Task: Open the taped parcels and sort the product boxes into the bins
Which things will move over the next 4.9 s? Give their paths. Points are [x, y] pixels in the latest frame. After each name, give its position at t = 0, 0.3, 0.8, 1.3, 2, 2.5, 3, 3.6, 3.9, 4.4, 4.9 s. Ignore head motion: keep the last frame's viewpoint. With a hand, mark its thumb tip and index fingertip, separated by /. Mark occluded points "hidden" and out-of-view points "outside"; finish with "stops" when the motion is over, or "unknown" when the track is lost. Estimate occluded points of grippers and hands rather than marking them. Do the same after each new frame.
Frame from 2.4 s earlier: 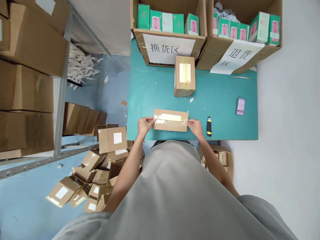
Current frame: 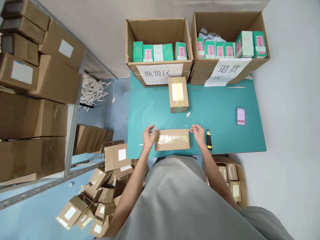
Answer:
tall cardboard parcel with white labels and yellow tape: [178, 94] [178, 94] [178, 93] [194, 90] stops
black and yellow utility knife: [209, 140] [209, 140] [209, 140] [209, 140] [209, 139] [207, 139] [194, 140] [168, 141] [166, 142] [166, 142] [161, 140]
left hand: [155, 128]/[154, 126] [165, 114]/[164, 112] [174, 107]/[171, 104] [190, 103]/[187, 99] [159, 132]/[156, 129] [154, 137]/[152, 133] [158, 141]/[158, 134] [161, 146]/[162, 135] stops
right hand: [192, 124]/[191, 128] [190, 112]/[189, 115] [187, 107]/[186, 107] [203, 101]/[201, 102] [208, 133]/[208, 135] [205, 138]/[207, 138] [187, 136]/[193, 139] [165, 147]/[171, 146] [164, 144]/[166, 142] [164, 145]/[165, 142] [162, 142]/[166, 141]

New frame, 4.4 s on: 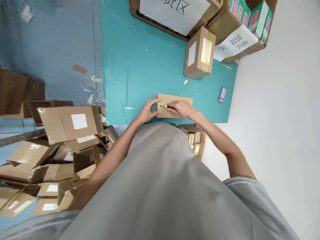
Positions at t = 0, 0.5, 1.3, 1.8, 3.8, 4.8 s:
long taped cardboard parcel: [174, 106] [174, 106] [171, 105] [171, 105] [159, 104] [184, 106]
black and yellow utility knife: [170, 107] [165, 105] [196, 107] [181, 105] [191, 110] [206, 104]
right hand: [168, 109]/[166, 107] [166, 107]/[167, 106] [194, 108]/[190, 106] [177, 105]/[171, 103] [182, 107]/[181, 110] [197, 104]/[198, 108]

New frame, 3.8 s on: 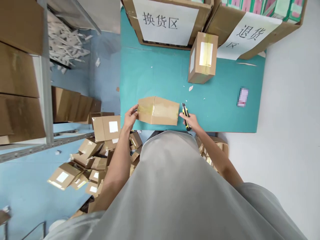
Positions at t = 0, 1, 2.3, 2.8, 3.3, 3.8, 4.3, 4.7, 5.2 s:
long taped cardboard parcel: [158, 111] [183, 113] [182, 113] [182, 114] [184, 113] stops
black and yellow utility knife: [186, 116] [203, 109] [171, 117] [169, 120] [173, 124] [173, 123] [173, 122] [172, 125] [204, 120]
right hand: [179, 113]/[182, 117] [196, 109]/[199, 114] [171, 122]/[175, 113] [171, 132]/[173, 121] [173, 129]/[175, 120] [173, 129]/[175, 119] [175, 128]/[170, 119] [175, 131]/[166, 121] [203, 121]/[203, 112]

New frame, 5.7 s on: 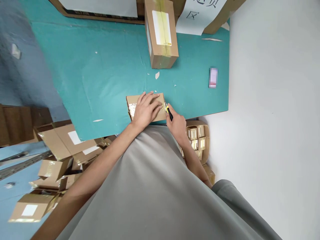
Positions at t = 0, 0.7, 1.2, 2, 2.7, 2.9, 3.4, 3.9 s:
long taped cardboard parcel: [146, 107] [147, 108] [125, 112] [149, 107] [148, 107] [148, 107] [149, 107] [152, 107]
black and yellow utility knife: [169, 112] [168, 122] [169, 106] [173, 101] [139, 111] [139, 110] [137, 109] [146, 109]
left hand: [162, 106]/[162, 106] [161, 107]/[162, 106] [123, 113]/[126, 108] [127, 113]/[132, 107] [133, 116]/[131, 105] [133, 116]/[132, 105] [133, 115]/[131, 105] [135, 114]/[132, 106]
right hand: [168, 114]/[169, 104] [167, 128]/[171, 118] [163, 104]/[163, 106] [171, 103]/[171, 106] [140, 112]/[140, 109] [140, 112]/[141, 109] [141, 110]/[139, 109] [151, 109]/[149, 110]

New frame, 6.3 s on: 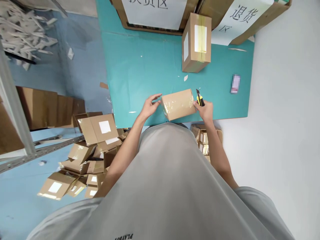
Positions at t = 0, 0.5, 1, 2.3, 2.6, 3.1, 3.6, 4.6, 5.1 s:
black and yellow utility knife: [200, 99] [182, 111] [172, 112] [200, 112] [197, 112] [194, 109] [193, 107] [193, 109] [195, 117]
left hand: [161, 102]/[162, 95] [170, 100]/[166, 96] [169, 100]/[167, 95] [166, 99]/[161, 98] [167, 94]/[166, 97] [182, 100]/[165, 84] [181, 99]/[172, 92] stops
right hand: [193, 101]/[194, 103] [179, 113]/[178, 107] [169, 113]/[169, 105] [198, 114]/[199, 108] [196, 113]/[196, 107] [196, 110]/[194, 103] [196, 111]/[197, 104] [196, 115]/[196, 110] [198, 119]/[198, 112]

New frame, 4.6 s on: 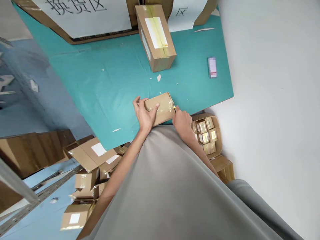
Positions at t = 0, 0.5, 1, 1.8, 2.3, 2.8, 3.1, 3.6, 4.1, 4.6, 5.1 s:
long taped cardboard parcel: [159, 109] [160, 110] [159, 110] [160, 110] [160, 110] [171, 105] [164, 103] [146, 107] [146, 108] [148, 110] [147, 113]
black and yellow utility knife: [174, 109] [179, 117] [185, 97] [186, 100] stops
left hand: [159, 104]/[149, 100] [158, 104]/[147, 100] [157, 104]/[145, 99] [158, 104]/[145, 98] [149, 103]/[140, 96] [145, 105]/[152, 109] [146, 106]/[148, 109] [131, 117]/[129, 116] [139, 127]/[131, 120] [146, 128]/[143, 113] [139, 125]/[123, 117]
right hand: [177, 116]/[177, 110] [181, 119]/[180, 111] [184, 97]/[184, 92] [173, 104]/[168, 97] [171, 102]/[170, 97] [189, 95]/[188, 93] [184, 97]/[184, 96] [164, 98]/[162, 98] [156, 101]/[157, 86] [155, 100]/[159, 86] [172, 99]/[168, 98]

